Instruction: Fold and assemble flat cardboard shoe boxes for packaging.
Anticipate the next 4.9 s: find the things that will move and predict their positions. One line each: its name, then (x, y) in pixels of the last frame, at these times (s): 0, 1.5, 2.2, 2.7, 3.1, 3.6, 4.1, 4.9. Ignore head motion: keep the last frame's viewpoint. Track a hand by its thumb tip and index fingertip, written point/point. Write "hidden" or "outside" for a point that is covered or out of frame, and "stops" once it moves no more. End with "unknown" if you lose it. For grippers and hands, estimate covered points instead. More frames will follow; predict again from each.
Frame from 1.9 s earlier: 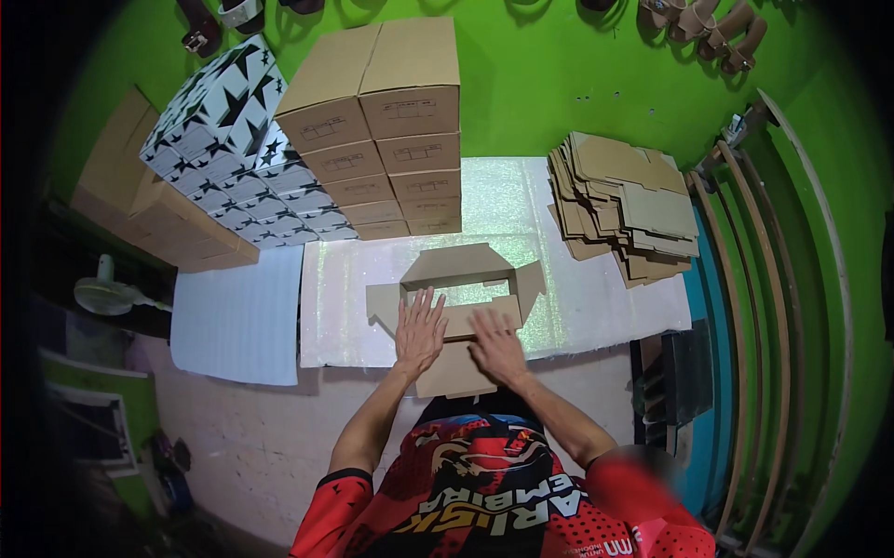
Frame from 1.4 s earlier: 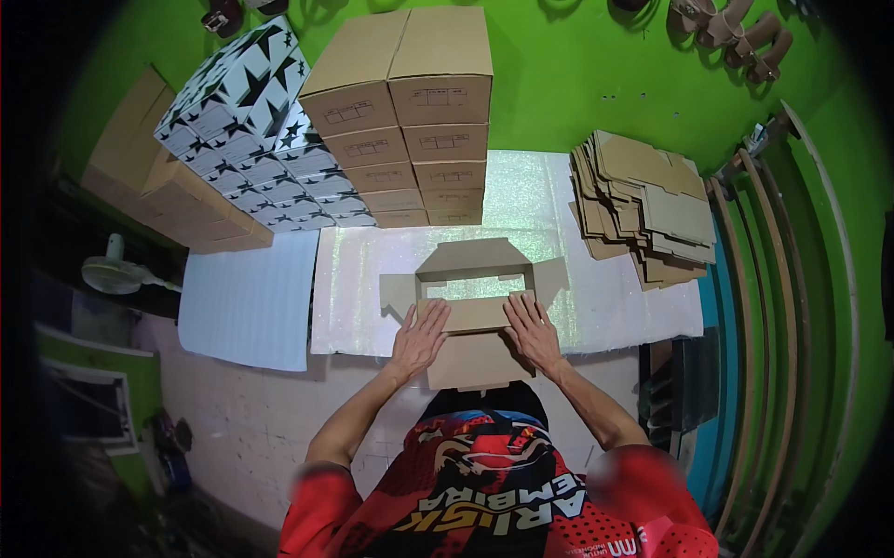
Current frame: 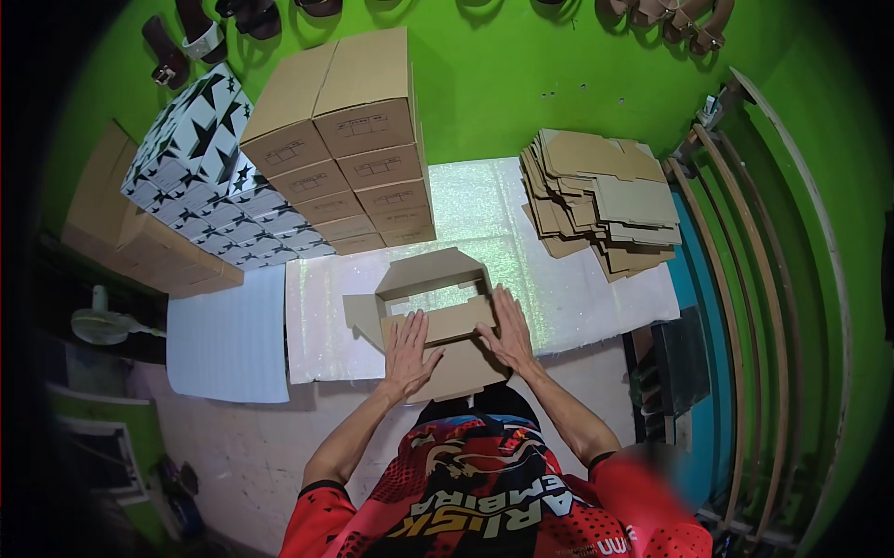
right hand: (477, 325)/(496, 289) (465, 329)/(481, 294) (461, 328)/(469, 296) (455, 322)/(463, 291) (455, 342)/(461, 297) (438, 345)/(434, 299) stops

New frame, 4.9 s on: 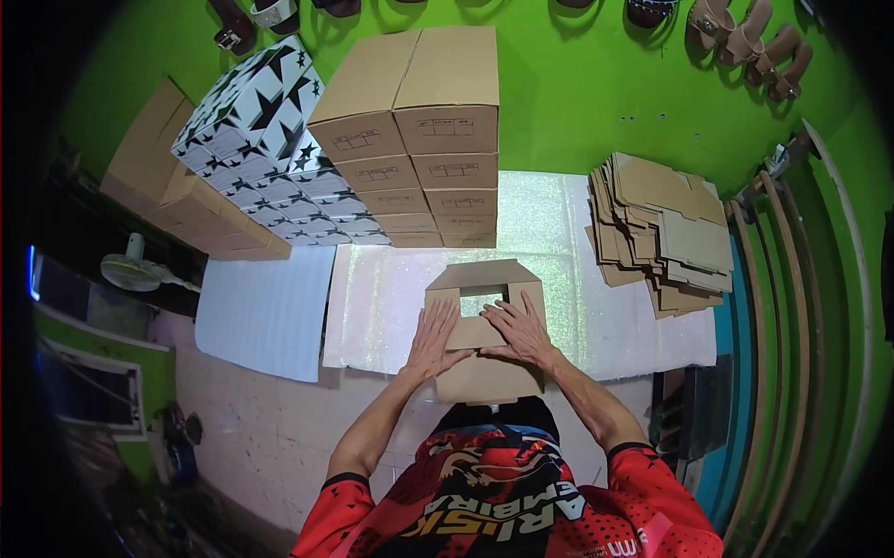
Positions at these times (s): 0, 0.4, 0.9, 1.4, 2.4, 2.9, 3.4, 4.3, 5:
brown cardboard shoe box: (483, 324) (485, 323) (485, 322) (485, 332) (485, 332) (482, 333) (486, 329) (485, 329) (468, 305)
left hand: (471, 356)/(457, 306) (467, 340)/(427, 287) (459, 313)/(431, 277) (461, 324)/(444, 287) (464, 313)/(455, 282) (474, 356)/(470, 286) (474, 358)/(475, 287) (456, 360)/(420, 309) (485, 342)/(475, 286)
right hand: (482, 353)/(486, 310) (499, 332)/(520, 290) (505, 310)/(535, 273) (504, 321)/(518, 285) (497, 309)/(507, 279) (494, 354)/(490, 289) (477, 349)/(477, 287) (435, 343)/(418, 300) (461, 327)/(476, 278)

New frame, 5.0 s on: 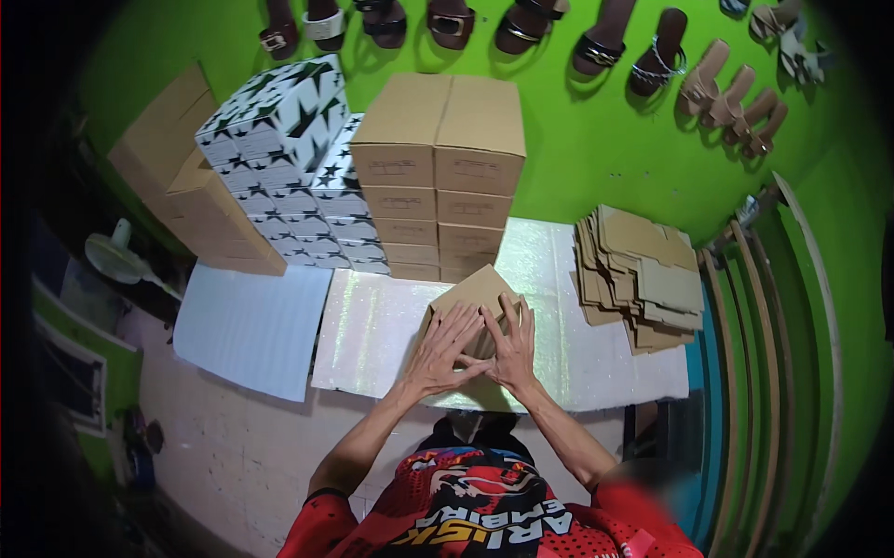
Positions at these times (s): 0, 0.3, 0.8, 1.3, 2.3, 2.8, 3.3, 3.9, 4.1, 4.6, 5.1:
brown cardboard shoe box: (472, 332) (495, 339) (482, 358) (444, 357) (436, 370) (462, 336) stops
left hand: (486, 366)/(481, 314) (492, 359)/(501, 327) (462, 373)/(484, 359) (433, 362)/(436, 343) (395, 359)/(392, 323) (418, 354)/(410, 323) (420, 354)/(412, 321) (425, 371)/(403, 333) (428, 377)/(407, 338) stops
right hand: (463, 352)/(482, 307) (480, 365)/(504, 321) (477, 386)/(496, 358) (432, 424)/(434, 387) (405, 409)/(398, 374) (427, 396)/(424, 367) (495, 361)/(514, 333) (489, 375)/(514, 344) (492, 378)/(515, 347) (487, 369)/(504, 340) (449, 311)/(457, 291)

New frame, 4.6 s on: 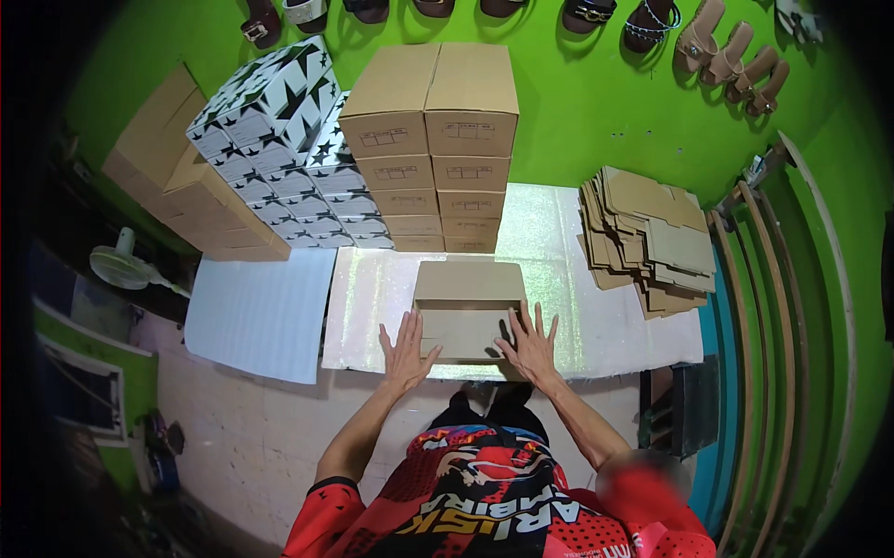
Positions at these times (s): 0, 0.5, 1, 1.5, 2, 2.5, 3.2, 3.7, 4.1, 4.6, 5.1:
brown cardboard shoe box: (468, 317) (470, 312) (472, 311) (469, 317) (469, 332) (470, 327) (468, 323) (470, 323) (510, 328) (514, 326) (538, 263)
left hand: (439, 349)/(417, 314) (440, 351)/(418, 318) (441, 349)/(419, 317) (439, 346)/(418, 313) (422, 358)/(409, 324) (456, 360)/(459, 329) (455, 357)/(450, 322) (456, 353)/(462, 325) (488, 335)/(486, 308) (501, 391)/(498, 352) (518, 321)/(523, 291)
right hand: (497, 339)/(512, 308) (455, 282)/(462, 261) (452, 269)/(461, 252) (465, 295)/(464, 279) (481, 361)/(482, 341) (484, 356)/(481, 334) (481, 353)/(485, 320) (486, 327)/(498, 291) (493, 389)/(509, 353) (502, 390)/(509, 358) (521, 319)/(532, 289)

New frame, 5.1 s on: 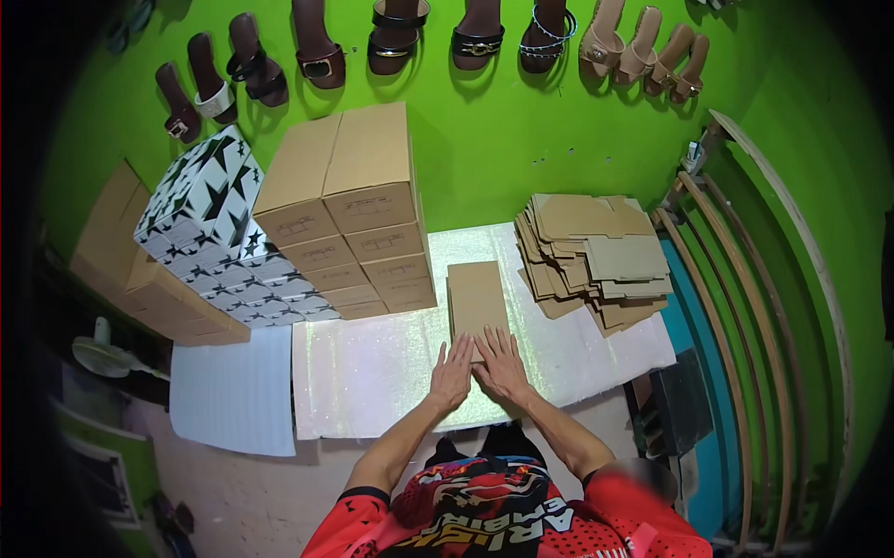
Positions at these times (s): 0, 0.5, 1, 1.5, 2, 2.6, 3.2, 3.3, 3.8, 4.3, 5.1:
brown cardboard shoe box: (478, 310) (470, 255) (446, 255) (455, 256) stops
brown cardboard shoe box blank: (601, 232) (601, 232) (601, 232) (601, 232) (596, 242) (550, 288) (525, 325) (517, 332) (463, 370) (454, 372) (451, 373)
left hand: (472, 368)/(471, 339) (469, 329)/(463, 289) (448, 326)/(438, 287) (502, 288)/(499, 254) unknown
right hand: (473, 366)/(478, 335) (468, 312)/(469, 283) (448, 305)/(443, 282) (515, 268)/(516, 245) (585, 228)/(597, 212) (575, 267)/(583, 267) (557, 326)/(563, 326) (550, 339)/(556, 342) (496, 411)/(498, 414) (498, 377)/(513, 351) (507, 380)/(502, 350)

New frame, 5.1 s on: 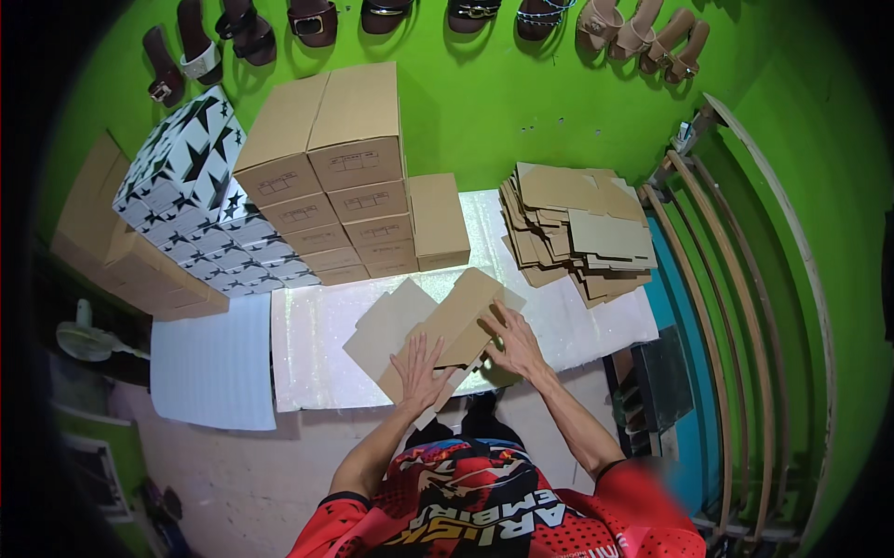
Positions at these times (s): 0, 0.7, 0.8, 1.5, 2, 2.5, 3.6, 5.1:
brown cardboard shoe box blank: (434, 338) (424, 345) (422, 345) (422, 342) (414, 343) (414, 354) (422, 351) (427, 357)
left hand: (456, 374)/(440, 338) (440, 364)/(444, 344) (437, 362)/(441, 342) (375, 319)/(373, 315) (382, 314)/(368, 296) (393, 322)/(375, 317) (388, 311)/(371, 282) (399, 350)/(390, 324)
right hand: (491, 346)/(486, 315) (465, 381)/(450, 367) (462, 373)/(446, 362) (447, 388)/(444, 368) (436, 382)/(435, 355) (439, 393)/(449, 380) (448, 395)/(447, 365) (443, 330)/(456, 297)

